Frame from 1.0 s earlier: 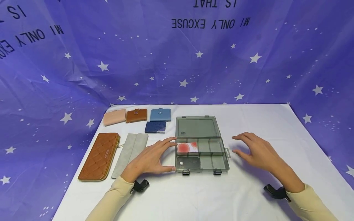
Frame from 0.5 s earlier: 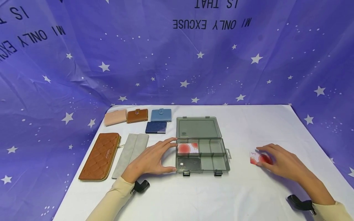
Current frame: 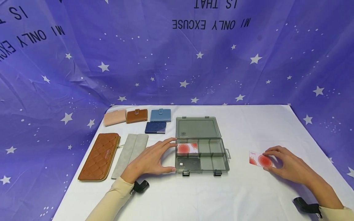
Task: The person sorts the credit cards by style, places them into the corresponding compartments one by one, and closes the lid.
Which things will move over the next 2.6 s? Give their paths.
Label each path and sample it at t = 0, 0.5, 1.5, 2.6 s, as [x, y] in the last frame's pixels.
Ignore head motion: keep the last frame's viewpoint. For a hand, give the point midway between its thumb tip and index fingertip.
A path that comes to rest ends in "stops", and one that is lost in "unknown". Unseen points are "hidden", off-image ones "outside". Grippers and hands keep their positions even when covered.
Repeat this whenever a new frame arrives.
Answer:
red and white credit card: [261, 160] [253, 153] [190, 146] [187, 148]
right hand: [264, 164] [257, 156] [192, 147] [224, 119]

